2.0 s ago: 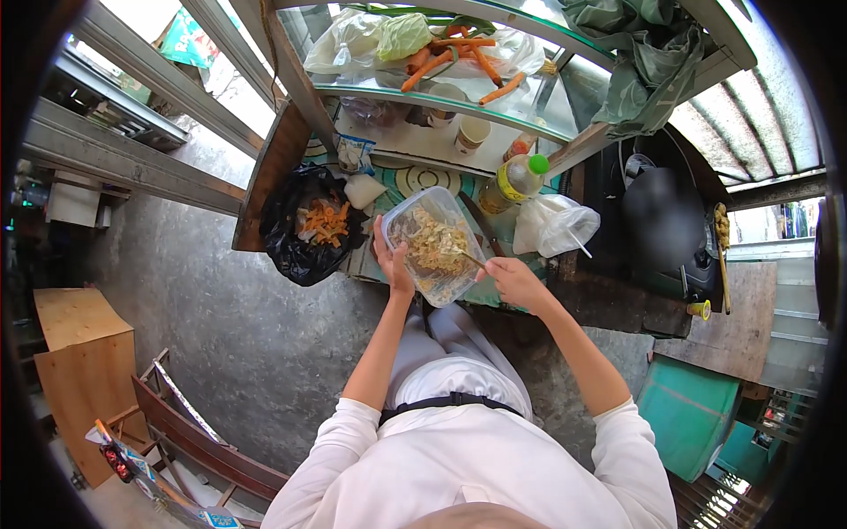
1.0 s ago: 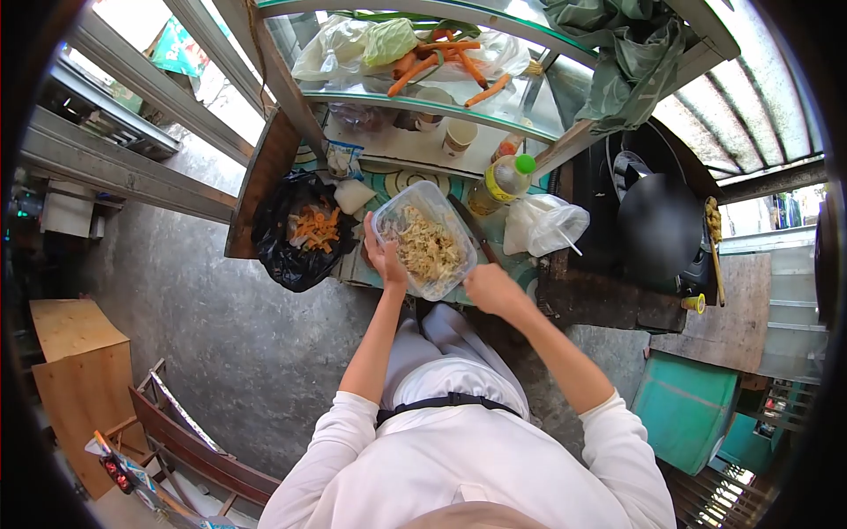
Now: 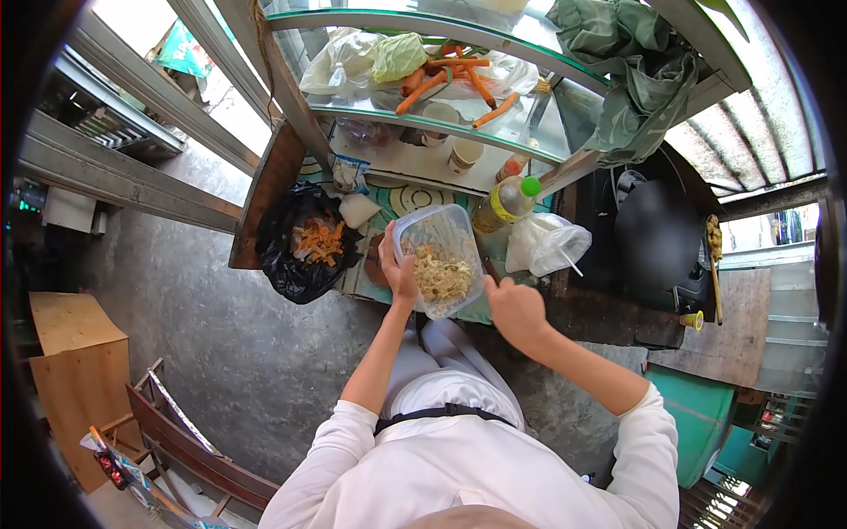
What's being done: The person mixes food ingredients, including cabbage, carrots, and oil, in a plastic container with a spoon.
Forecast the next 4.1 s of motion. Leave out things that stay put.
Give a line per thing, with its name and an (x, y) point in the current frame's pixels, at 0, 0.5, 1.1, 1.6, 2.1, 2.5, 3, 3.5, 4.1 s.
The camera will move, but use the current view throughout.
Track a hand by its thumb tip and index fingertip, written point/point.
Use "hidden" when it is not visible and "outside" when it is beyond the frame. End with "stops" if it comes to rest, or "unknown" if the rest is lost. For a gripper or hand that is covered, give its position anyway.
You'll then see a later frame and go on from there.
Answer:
clear plastic container of vegetable batter: (438, 261) (434, 262) (433, 267) (436, 268) (436, 272) (433, 270) (424, 262) (449, 273) (477, 279)
metal mixing spoon: (474, 274) (456, 286) (455, 299) (470, 285) (462, 292) (466, 301) (470, 280) (493, 295) (523, 302)
white plastic spoon: (570, 263) (570, 263) (570, 263) (570, 263) (570, 263) (570, 263) (570, 263) (572, 245) (570, 260)
left hand: (409, 255)/(394, 222) (400, 258)/(385, 228) (399, 264)/(384, 235) (410, 270)/(386, 235) (405, 272)/(386, 239) (402, 265)/(386, 235) (391, 263)/(372, 241) (415, 273)/(398, 248) (445, 275)/(429, 249)
right hand: (496, 299)/(490, 277) (468, 300)/(466, 293) (468, 308)/(463, 304) (490, 302)/(487, 292) (472, 305)/(468, 300) (482, 326)/(476, 309) (586, 269)/(606, 250) (576, 245)/(569, 242) (588, 266)/(576, 263)

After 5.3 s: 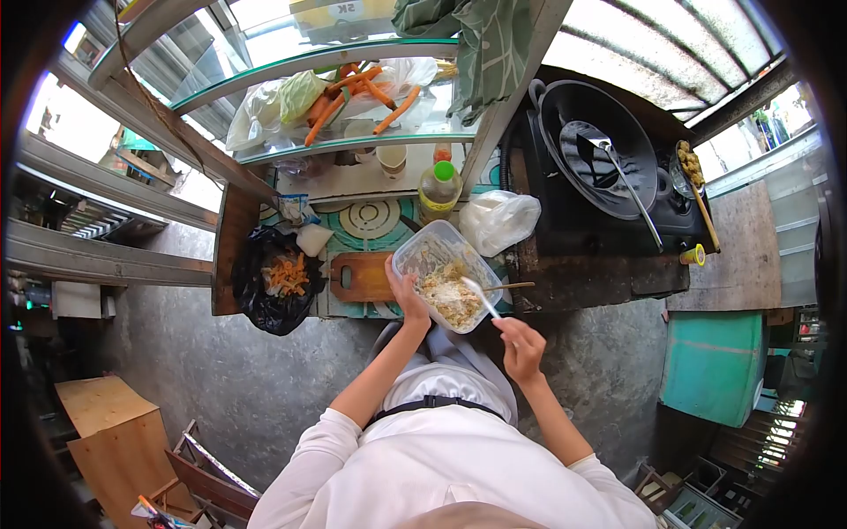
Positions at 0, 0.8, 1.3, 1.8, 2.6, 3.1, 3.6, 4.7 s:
clear plastic container of vegetable batter: (446, 275) (343, 279) (289, 258) (303, 241) (310, 242) (311, 241) (313, 243) (324, 251)
metal mixing spoon: (503, 287) (400, 281) (336, 263) hidden hidden hidden hidden (345, 264)
white plastic spoon: (482, 298) (523, 232) stops
brown paper cup with white inside: (392, 160) (392, 160) (401, 161) (338, 239) (335, 261) (333, 264) (374, 189) (379, 161)
left hand: (412, 275)/(396, 254) (308, 288)/(297, 268) (256, 263)/(251, 246) (274, 253)/(264, 234) (284, 249)/(276, 228) (286, 248)/(277, 227) (283, 249)/(276, 228) (305, 262)/(284, 238)
right hand: (506, 329)/(502, 321) (406, 241)/(420, 197) (382, 158)/(406, 148) (343, 257)/(339, 221) (346, 274)/(331, 244) (342, 281)/(329, 245) (359, 206)/(373, 182) (360, 275)/(364, 270)

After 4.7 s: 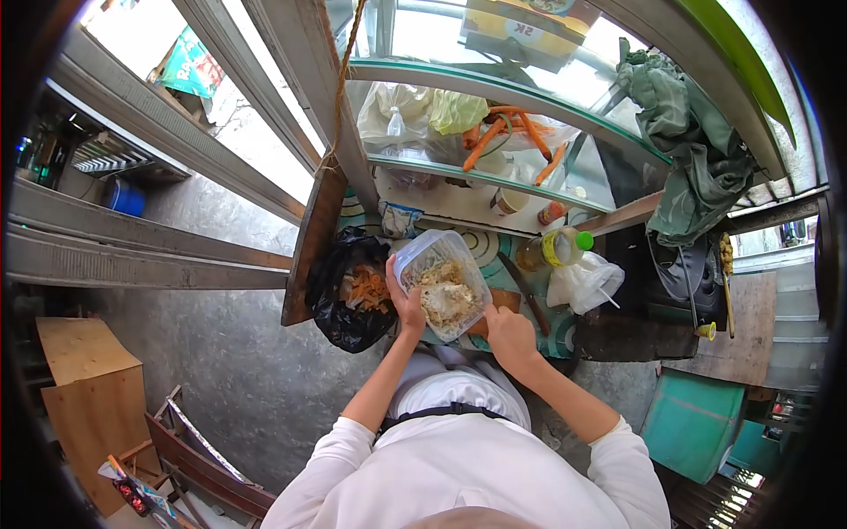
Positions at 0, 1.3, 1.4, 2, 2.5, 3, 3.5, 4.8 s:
clear plastic container of vegetable batter: (442, 283) (457, 287) (457, 287) (455, 284) (456, 281) (416, 281) (425, 275) (444, 266)
metal mixing spoon: (474, 305) (485, 317) (473, 328) (479, 308) (469, 317) (472, 305) (479, 302) (520, 294)
brown paper cup with white inside: (510, 201) (510, 201) (510, 201) (510, 201) (510, 201) (511, 202) (507, 237) (472, 307)
left hand: (417, 289)/(394, 257) (427, 278)/(409, 256) (431, 276)/(413, 254) (417, 271)/(408, 248) (421, 265)/(409, 244) (368, 268)/(366, 247) (380, 259)/(377, 241) (401, 253)/(396, 235)
right hand: (490, 322)/(492, 316) (495, 329)/(500, 331) (481, 334)/(484, 335) (497, 333)/(494, 324) (481, 332)/(483, 333) (490, 213)/(535, 195) (495, 252)/(506, 226) (474, 320)/(475, 296)

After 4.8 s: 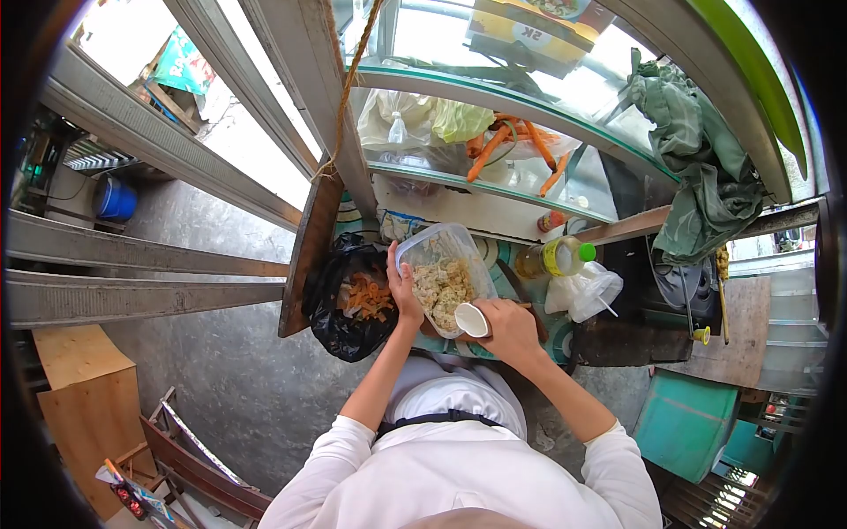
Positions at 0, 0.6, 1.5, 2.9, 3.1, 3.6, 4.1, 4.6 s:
metal mixing spoon: (521, 305) (498, 309) (467, 314) (475, 314) (454, 318) (474, 297) (474, 308) (466, 316)
brown paper cup with white inside: (474, 320) (494, 287) (511, 206) stops
left hand: (401, 263)/(395, 243) (400, 263)/(395, 243) (417, 286)/(393, 257) (405, 275)/(394, 252) (402, 275)/(394, 257) (403, 278)/(398, 254) stops
right hand: (475, 333)/(478, 309) (483, 301)/(497, 269) (470, 330)/(482, 319) (491, 336)/(492, 327) (466, 333)/(466, 327) (481, 304)/(483, 301) (484, 314)/(488, 313) (474, 331)/(476, 330)

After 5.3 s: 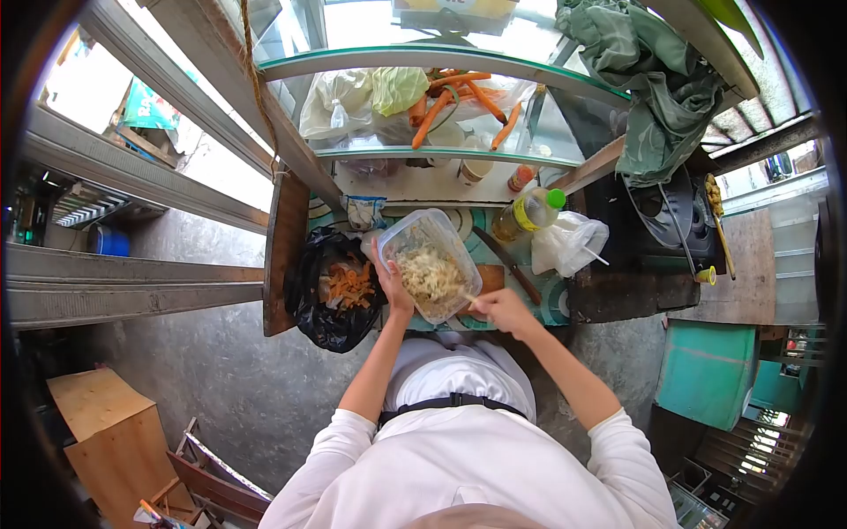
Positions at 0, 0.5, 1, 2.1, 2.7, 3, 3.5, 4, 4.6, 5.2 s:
clear plastic container of vegetable batter: (429, 264) (433, 266) (432, 265) (444, 265) (438, 268) (445, 267) (444, 269) (448, 268) (444, 268) (452, 268)
metal mixing spoon: (463, 296) (438, 282) (459, 265) (471, 289) (475, 298) (460, 282) (460, 306) (473, 303) (465, 296) (471, 286)
left hand: (386, 260)/(376, 238) (387, 264)/(388, 248) (390, 258)/(391, 245) (403, 246)/(394, 228) (394, 257)/(390, 239) (393, 260)/(392, 242) (403, 255)/(394, 238) (407, 253)/(399, 233) (403, 259)/(389, 240) (418, 257)/(400, 235)
right hand: (477, 305)/(473, 309) (442, 300)/(445, 296) (472, 279)/(474, 282) (489, 296)/(492, 294) (492, 311)/(489, 304) (464, 308)/(466, 301) (467, 324)/(469, 318) (484, 321)/(488, 318) (479, 301)/(480, 312) (485, 303)/(487, 304)

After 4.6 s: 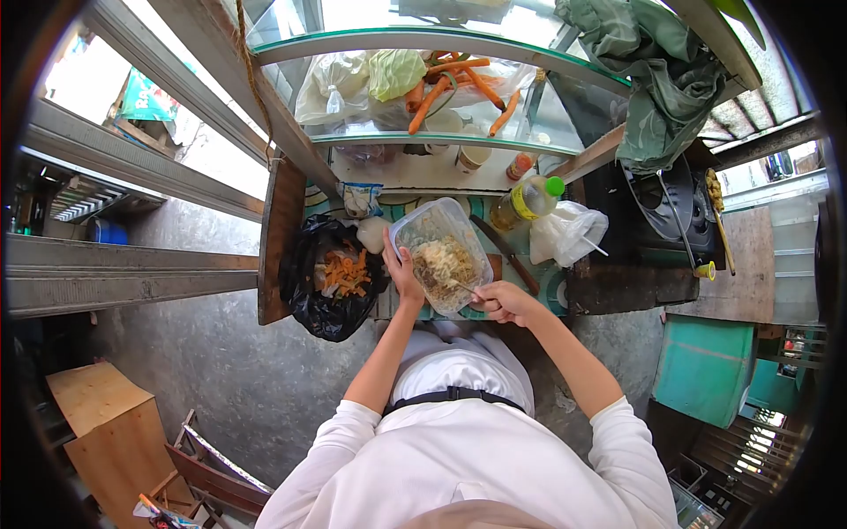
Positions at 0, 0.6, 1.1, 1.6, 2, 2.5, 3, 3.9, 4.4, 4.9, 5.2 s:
metal mixing spoon: (462, 284) (468, 274) (463, 266) (439, 286) (470, 234) (466, 297) (457, 301) (452, 295) (452, 296) (464, 283) (463, 297)
left hand: (399, 246)/(385, 228) (414, 244)/(397, 221) (412, 238)/(397, 219) (400, 238)/(390, 221) (415, 235)/(396, 212) (397, 240)/(390, 223) (391, 247)/(380, 229) (405, 243)/(393, 226) (414, 247)/(395, 225) (389, 247)/(378, 230) (389, 242)/(381, 225)
right hand: (476, 289)/(477, 301) (482, 291)/(485, 293) (472, 291)/(474, 293) (446, 309)/(451, 307) (489, 265)/(490, 262) (476, 304)/(477, 304) (469, 302)/(466, 314) (459, 316)/(461, 318) (455, 320)/(459, 322) (476, 300)/(481, 300) (483, 305)/(486, 303)

